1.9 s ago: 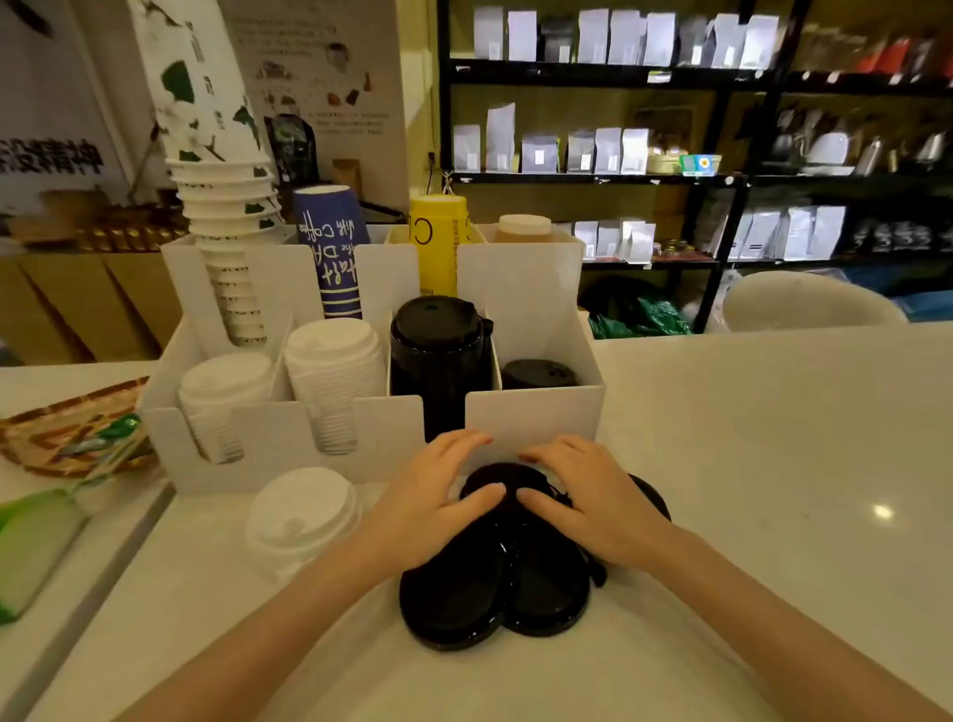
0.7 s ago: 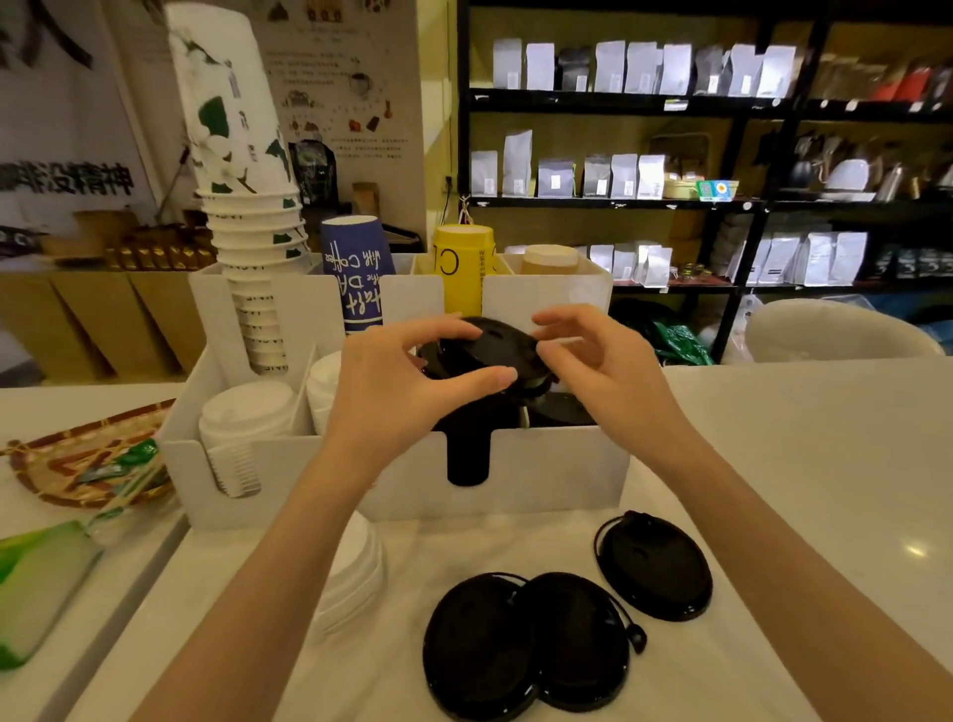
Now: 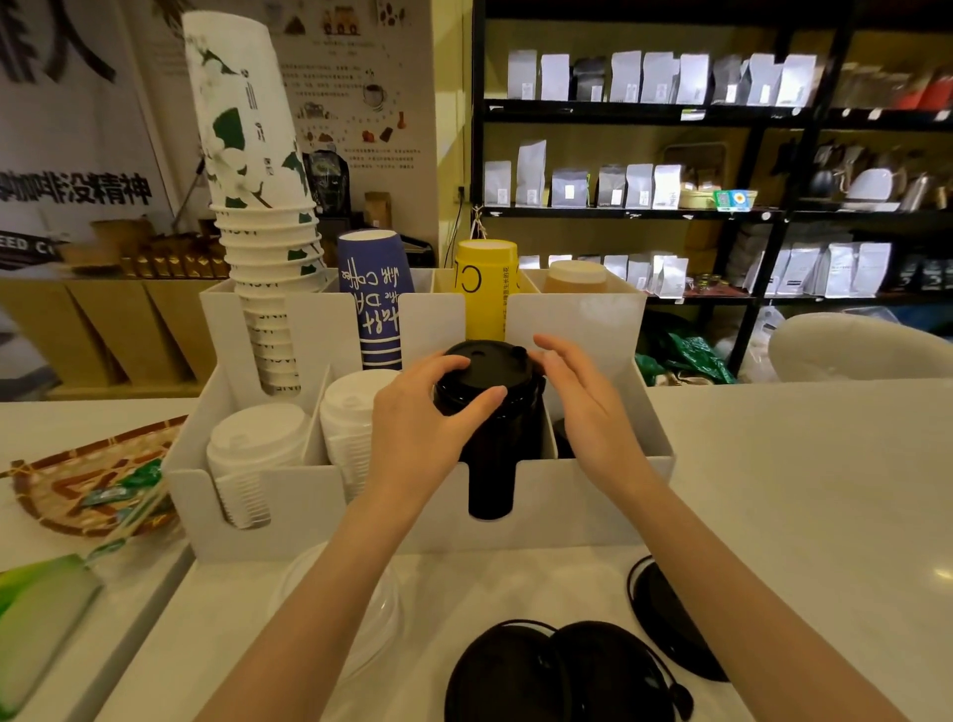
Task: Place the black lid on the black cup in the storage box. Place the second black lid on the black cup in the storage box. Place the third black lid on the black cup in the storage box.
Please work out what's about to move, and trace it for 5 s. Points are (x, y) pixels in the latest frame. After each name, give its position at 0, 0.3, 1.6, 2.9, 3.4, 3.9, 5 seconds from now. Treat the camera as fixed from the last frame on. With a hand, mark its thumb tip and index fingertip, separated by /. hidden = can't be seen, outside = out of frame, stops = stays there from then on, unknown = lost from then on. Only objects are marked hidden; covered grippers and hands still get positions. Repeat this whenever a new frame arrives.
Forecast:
black plastic lid: (488, 369) (488, 373) (492, 400) hidden hidden hidden hidden
black plastic lid: (505, 683) (505, 683) (505, 710) (496, 355) (491, 365) (493, 370) (501, 386)
left hand: (500, 386)/(471, 350) (496, 396)/(474, 355) outside/(502, 636) (492, 393)/(480, 333) (484, 403)/(471, 345) (500, 413)/(486, 364) outside/(612, 618)
right hand: (549, 353)/(532, 329) (544, 378)/(528, 351) outside/(527, 658) (513, 391)/(547, 318) (507, 402)/(522, 338) (522, 434)/(539, 359) outside/(611, 624)

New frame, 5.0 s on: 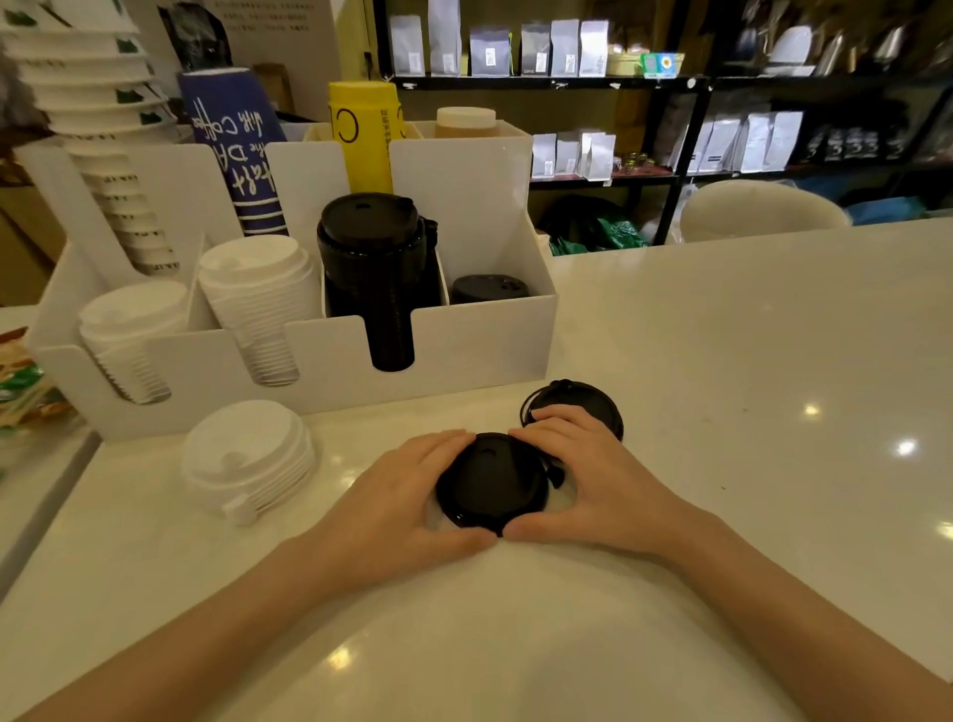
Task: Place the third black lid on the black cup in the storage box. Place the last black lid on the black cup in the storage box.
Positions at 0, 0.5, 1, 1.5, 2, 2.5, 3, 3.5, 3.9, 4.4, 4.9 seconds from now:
black plastic lid: (493, 481) (481, 402) (422, 198) (379, 212) (374, 220) (373, 220) (365, 215) (365, 215) (365, 215) (365, 215) hidden
black plastic lid: (576, 412) (576, 412) (576, 412) (576, 412) (576, 412) (576, 412) (576, 412) (577, 420) (581, 407) (502, 236) (365, 182)
left hand: (506, 536)/(495, 424) (495, 455)/(503, 350) (432, 232)/(394, 122) (403, 231)/(352, 168) (389, 245)/(357, 180) (388, 245)/(369, 186) (504, 275)/(492, 217) (599, 430)/(562, 366) (611, 439)/(577, 373) (511, 252)/(490, 182) (336, 196)/(333, 153)
right hand: (501, 531)/(497, 432) (492, 460)/(492, 360) (443, 238)/(462, 170) (406, 221)/(398, 179) (399, 244)/(401, 194) (431, 259)/(440, 194) (579, 397)/(584, 343) (588, 415)/(593, 372) (594, 395)/(588, 370) (569, 211)/(533, 211) (434, 197)/(406, 165)

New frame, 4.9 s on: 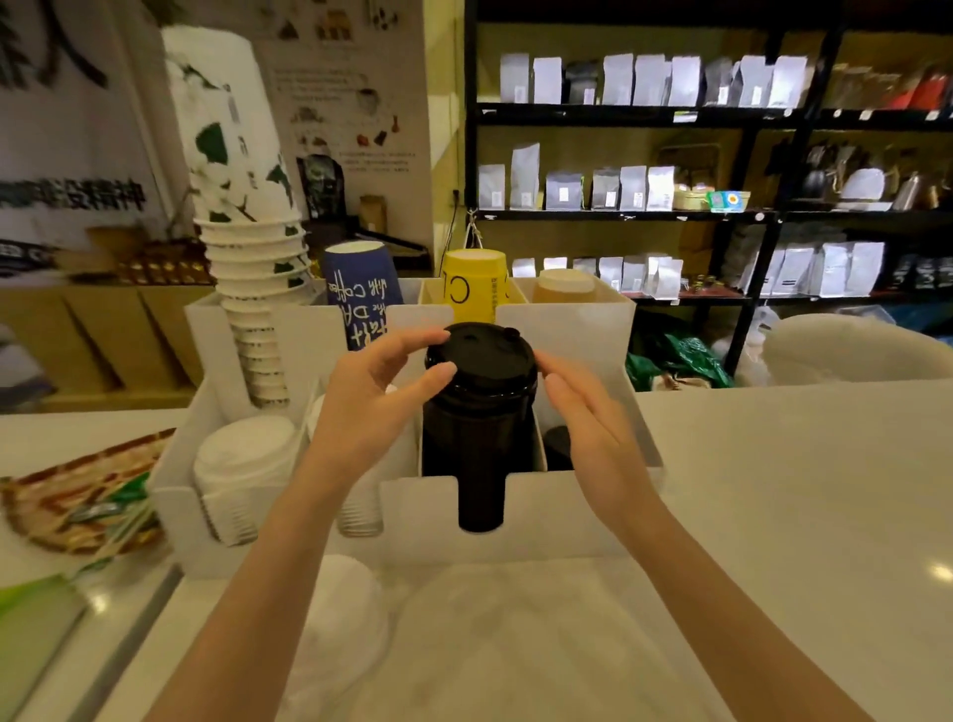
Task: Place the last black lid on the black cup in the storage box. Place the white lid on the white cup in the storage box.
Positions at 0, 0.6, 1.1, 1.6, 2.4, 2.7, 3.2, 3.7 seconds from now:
stack of white lids: (337, 624) (337, 624) (337, 624) (337, 624) (315, 638) (259, 609) (197, 414) (227, 433)
left hand: (451, 369)/(454, 331) (464, 388)/(453, 336) (475, 401)/(468, 354) (432, 401)/(434, 349) (354, 696)/(283, 569) (299, 666)/(247, 542) (231, 458)/(182, 383) (244, 466)/(213, 411)
right hand: (547, 375)/(522, 345) (534, 393)/(516, 363) (535, 401)/(519, 372) (385, 550)/(375, 514) (334, 629)/(335, 564) (310, 572)/(298, 520) (247, 413)/(238, 367) (264, 422)/(254, 395)

